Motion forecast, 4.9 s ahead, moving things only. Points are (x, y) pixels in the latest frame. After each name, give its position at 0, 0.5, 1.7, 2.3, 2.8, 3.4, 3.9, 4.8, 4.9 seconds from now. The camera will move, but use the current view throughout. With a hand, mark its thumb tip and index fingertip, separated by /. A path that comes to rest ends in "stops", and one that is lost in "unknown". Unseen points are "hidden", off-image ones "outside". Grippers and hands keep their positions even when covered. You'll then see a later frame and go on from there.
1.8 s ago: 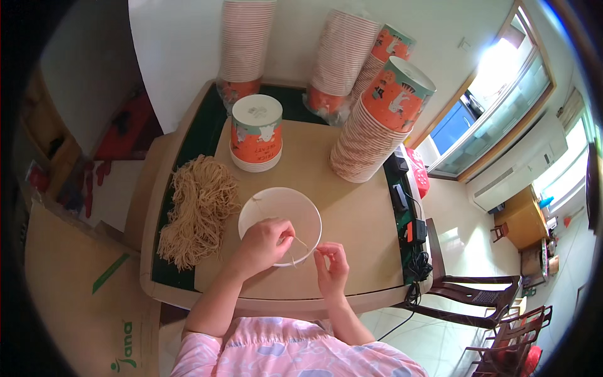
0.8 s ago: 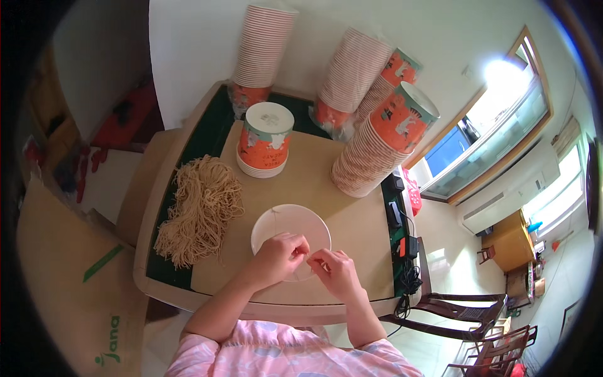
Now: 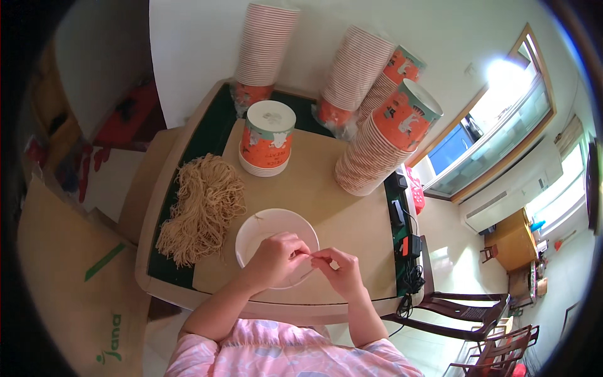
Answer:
orange Halloween paper bucket: (276, 240) (278, 244) (276, 240) (276, 241) (266, 236) (266, 236) (267, 246) (259, 256) (259, 256)
piece of tan twine: (311, 255) (312, 269) (303, 259) (298, 262) (300, 256) (296, 268) (309, 268) (302, 256) (302, 256)
left hand: (306, 257)/(306, 255) (289, 254)/(287, 253) (299, 261)/(296, 259) (292, 255)/(286, 253) (299, 261)/(296, 261) (292, 266)/(289, 268) (307, 272)/(305, 273) (296, 260)/(296, 254) (297, 260)/(296, 254)
right hand: (315, 260)/(315, 256) (325, 254)/(324, 253) (309, 260)/(307, 256) (301, 283)/(295, 275) (299, 268)/(303, 255) (298, 276)/(303, 275) (302, 266)/(302, 261) (306, 263)/(307, 256) (307, 262)/(307, 256)

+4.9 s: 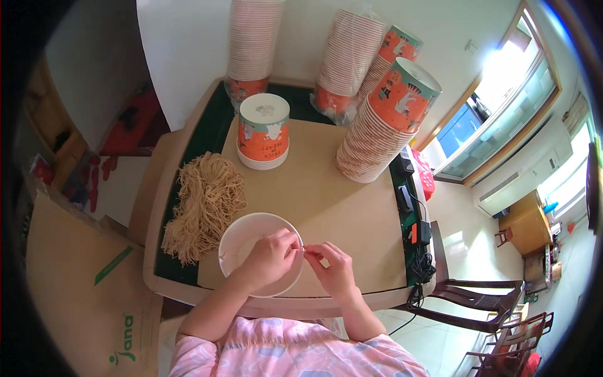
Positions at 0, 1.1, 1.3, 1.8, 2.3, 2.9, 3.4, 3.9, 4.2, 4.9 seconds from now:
left hand: (297, 253)/(296, 247) (309, 255)/(307, 253) (308, 256)/(307, 254) (309, 254)/(307, 252) (305, 250)/(298, 252) (298, 252)/(294, 265) (295, 252)/(295, 259) (298, 247)/(297, 254) (301, 253)/(301, 258) (300, 270)/(300, 268)
right hand: (307, 255)/(307, 249) (317, 257)/(317, 252) (318, 258)/(318, 252) (317, 255)/(321, 253) (315, 260)/(319, 257) (295, 266)/(295, 260) (299, 265)/(300, 260) (300, 262)/(303, 259) (305, 258)/(307, 255) (306, 259)/(302, 259)

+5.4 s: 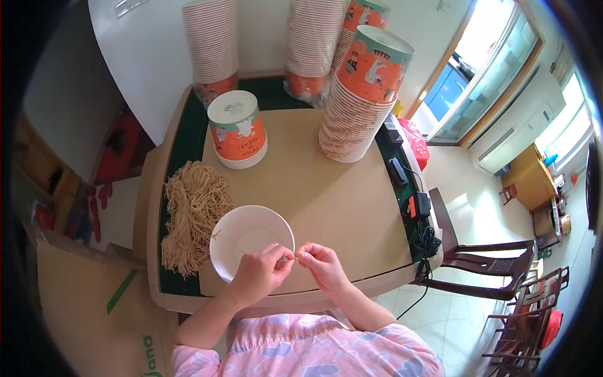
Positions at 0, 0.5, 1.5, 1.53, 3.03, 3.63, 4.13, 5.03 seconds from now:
piece of tan twine: (294, 257) (291, 256) (289, 256) (289, 256) (284, 257) stops
left hand: (292, 263)/(289, 259) (290, 262)/(288, 259) (284, 261)/(286, 255) (284, 261)/(286, 256) (282, 261)/(283, 253) (278, 260)/(276, 254) (276, 254)/(274, 248) (274, 255)/(274, 251)
right hand: (300, 253)/(296, 254) (297, 260)/(289, 255) (294, 257)/(291, 257) (294, 257)/(291, 257) (290, 260)/(288, 254) (290, 260)/(289, 256) (283, 257)/(286, 253) (285, 259)/(287, 252)

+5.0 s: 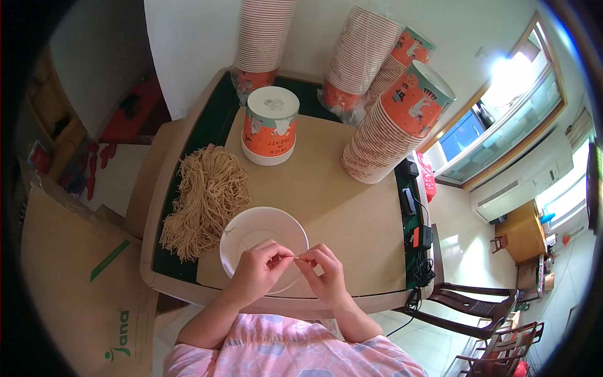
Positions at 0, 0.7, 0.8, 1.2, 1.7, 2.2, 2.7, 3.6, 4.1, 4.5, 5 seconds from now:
orange Halloween paper bucket: (264, 243) (263, 243) (264, 243) (263, 243) (263, 244) (263, 243) (266, 242) (269, 242) (272, 246) (275, 259) (283, 268)
piece of tan twine: (295, 258) (293, 258) (294, 258) (293, 258) (296, 258) (298, 258) (300, 257) (310, 257) (318, 251) (282, 219) hidden
left hand: (289, 258)/(289, 254) (290, 258)/(288, 257) (289, 258)/(287, 256) (290, 257)/(286, 255) (292, 260)/(289, 256) (291, 257)/(290, 256) (294, 255)/(292, 253) (300, 259)/(299, 263) (291, 251)/(293, 247) (244, 228)/(243, 227) (255, 240)/(248, 236)
right hand: (296, 264)/(300, 257) (297, 262)/(302, 257) (297, 262)/(302, 257) (297, 262)/(301, 259) (297, 263)/(301, 261) (298, 264)/(301, 263) (306, 259)/(309, 258) (314, 261)/(318, 258) (323, 242)/(324, 238) (309, 224)/(310, 225) (303, 243)/(295, 234)

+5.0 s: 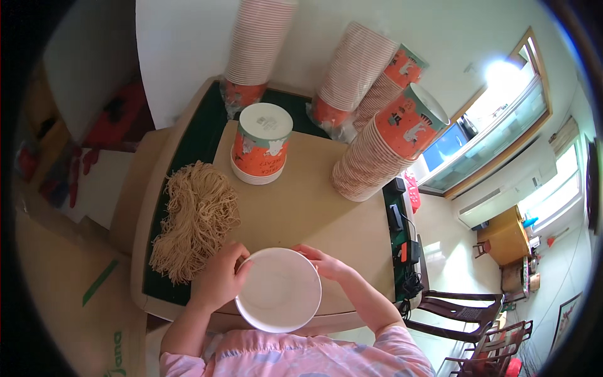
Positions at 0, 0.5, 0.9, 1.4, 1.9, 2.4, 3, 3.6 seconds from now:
orange Halloween paper bucket: (278, 289) (426, 172) (433, 99) (411, 118) (408, 121) (414, 121) stops
left hand: (251, 265)/(244, 261) (254, 261)/(249, 245) (247, 266)/(244, 253) (251, 265)/(249, 252) (259, 262)/(258, 251) (271, 272)/(271, 261) (266, 291)/(268, 289) (265, 288)/(268, 287)
right hand: (296, 264)/(287, 254) (455, 198)/(477, 180) (449, 107)/(455, 85) (433, 110)/(436, 101) (425, 116)/(429, 105) (418, 279)/(420, 265) outside unknown

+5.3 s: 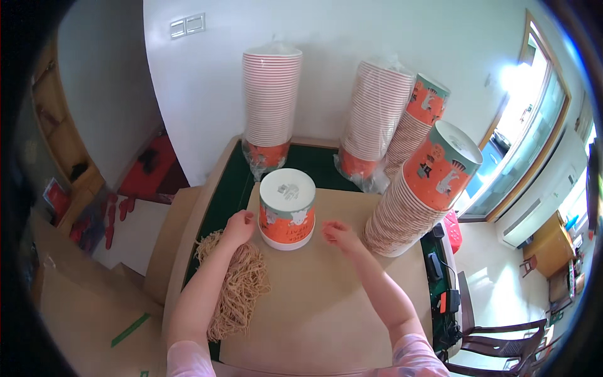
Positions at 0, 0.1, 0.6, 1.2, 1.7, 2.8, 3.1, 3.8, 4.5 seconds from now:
orange Halloween paper bucket: (287, 207) (287, 207) (284, 206) (285, 196) (300, 281) (314, 320) stops
piece of tan twine: hidden hidden hidden hidden hidden (205, 241) (179, 309) (297, 373) (265, 356)
left hand: (253, 219)/(252, 215) (251, 219)/(251, 218) (254, 221)/(255, 222) (254, 206)/(253, 206) (260, 247)/(261, 241) (188, 227)/(188, 228) (177, 262)/(177, 267) (293, 373)/(292, 370) (300, 376)/(298, 373)
right hand: (325, 227)/(321, 225) (318, 225)/(316, 223) (313, 221)/(311, 224) (317, 207)/(314, 208) (345, 267)/(340, 260) (369, 347)/(364, 346) (337, 366)/(328, 363) (305, 370)/(303, 368) outside/(301, 374)

